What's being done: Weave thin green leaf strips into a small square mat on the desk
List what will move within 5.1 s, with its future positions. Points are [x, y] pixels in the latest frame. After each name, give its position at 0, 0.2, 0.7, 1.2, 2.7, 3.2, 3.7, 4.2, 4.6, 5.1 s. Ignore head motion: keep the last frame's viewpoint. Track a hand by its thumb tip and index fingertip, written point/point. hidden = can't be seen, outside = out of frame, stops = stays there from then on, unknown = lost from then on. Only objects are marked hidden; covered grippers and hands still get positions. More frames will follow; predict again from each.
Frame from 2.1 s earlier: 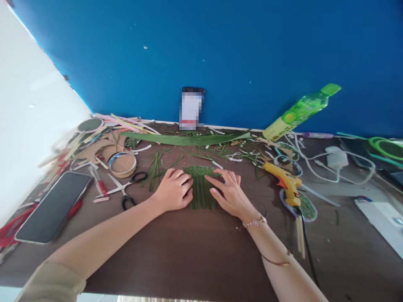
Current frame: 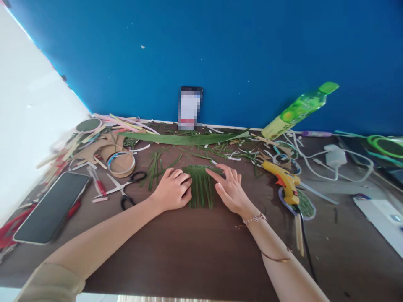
left hand: [191, 188]/[192, 182] [191, 188]/[192, 182] [191, 188]/[193, 182] [191, 188]/[193, 182] [191, 188]/[193, 182] [191, 189]/[193, 182] [191, 189]/[193, 182] [190, 189]/[193, 182] [189, 187]/[193, 182] [150, 142]/[158, 145]
right hand: [214, 183]/[206, 170] [213, 183]/[205, 171] [214, 184]/[205, 172] [212, 186]/[203, 175] [209, 188]/[202, 174] [215, 185]/[206, 175] [214, 183]/[206, 171] [218, 181]/[209, 170] [221, 178]/[212, 167] [228, 176]/[213, 167]

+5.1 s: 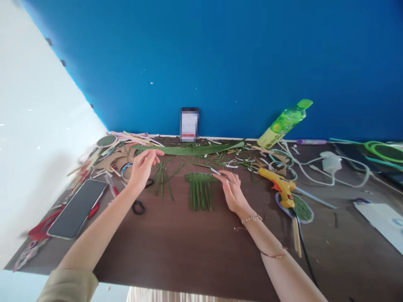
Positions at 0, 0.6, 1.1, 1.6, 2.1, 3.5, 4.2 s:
thin green leaf strip: hidden [159, 179] [156, 171] [199, 197] [210, 191] [213, 184] [214, 184]
left hand: [157, 153]/[164, 155] [163, 176]/[158, 179] [160, 167]/[162, 169] [192, 198]/[198, 200] [198, 205]/[206, 200] [208, 210]/[210, 196] [208, 210]/[210, 197]
right hand: [223, 181]/[211, 174] [225, 180]/[212, 176] [228, 179]/[216, 173] [204, 197]/[199, 189] [216, 193]/[210, 190] [220, 183]/[213, 182] [223, 183]/[215, 183]

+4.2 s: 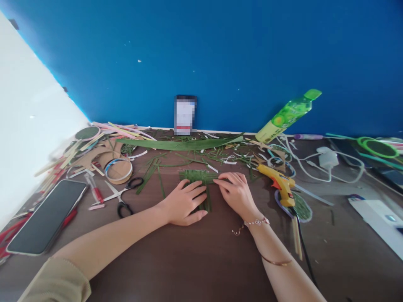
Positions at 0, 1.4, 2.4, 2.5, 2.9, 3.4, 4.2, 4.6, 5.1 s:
right hand: [221, 181]/[212, 181] [219, 183]/[212, 183] [218, 182]/[211, 184] [218, 183]/[211, 184] [218, 184]/[210, 184] [218, 184]/[210, 184] [214, 184]/[210, 186] stops

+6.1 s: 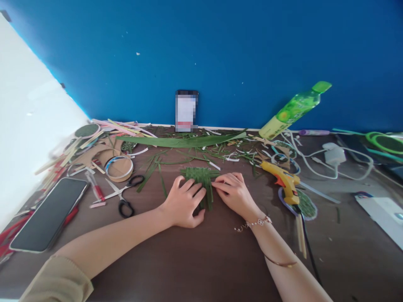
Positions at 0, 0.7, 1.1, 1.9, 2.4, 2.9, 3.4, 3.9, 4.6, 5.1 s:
left hand: [204, 209]/[206, 190] [201, 208]/[203, 192] [204, 209]/[204, 192] [207, 209]/[202, 194] [207, 209]/[200, 196] [207, 206]/[202, 192] [207, 208]/[199, 192] [203, 207]/[198, 193] [199, 205]/[193, 200] [199, 199]/[195, 201]

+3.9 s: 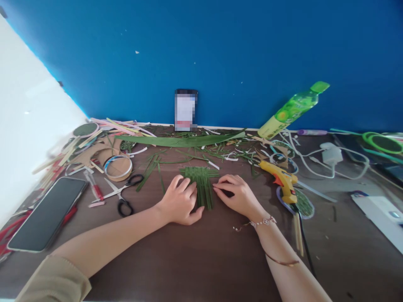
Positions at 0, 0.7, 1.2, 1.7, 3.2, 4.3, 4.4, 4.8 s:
left hand: [202, 206]/[197, 192] [198, 204]/[192, 200] [198, 198]/[194, 200] [197, 200]/[196, 192] [192, 211]/[191, 198] [186, 201]/[190, 202] [188, 204]/[192, 196] [190, 206]/[193, 191]

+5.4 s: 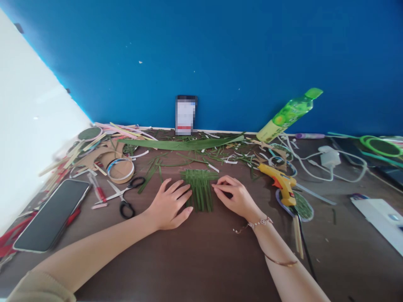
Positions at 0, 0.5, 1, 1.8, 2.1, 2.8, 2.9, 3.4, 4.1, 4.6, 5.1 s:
left hand: [190, 207]/[194, 193] [188, 211]/[193, 193] [187, 201]/[188, 199] [190, 206]/[187, 207] [186, 198]/[187, 199] [183, 185]/[181, 186] [183, 184]/[181, 186] [183, 183]/[183, 184] [180, 187]/[183, 187] [181, 185]/[181, 187] [181, 182]/[180, 185]

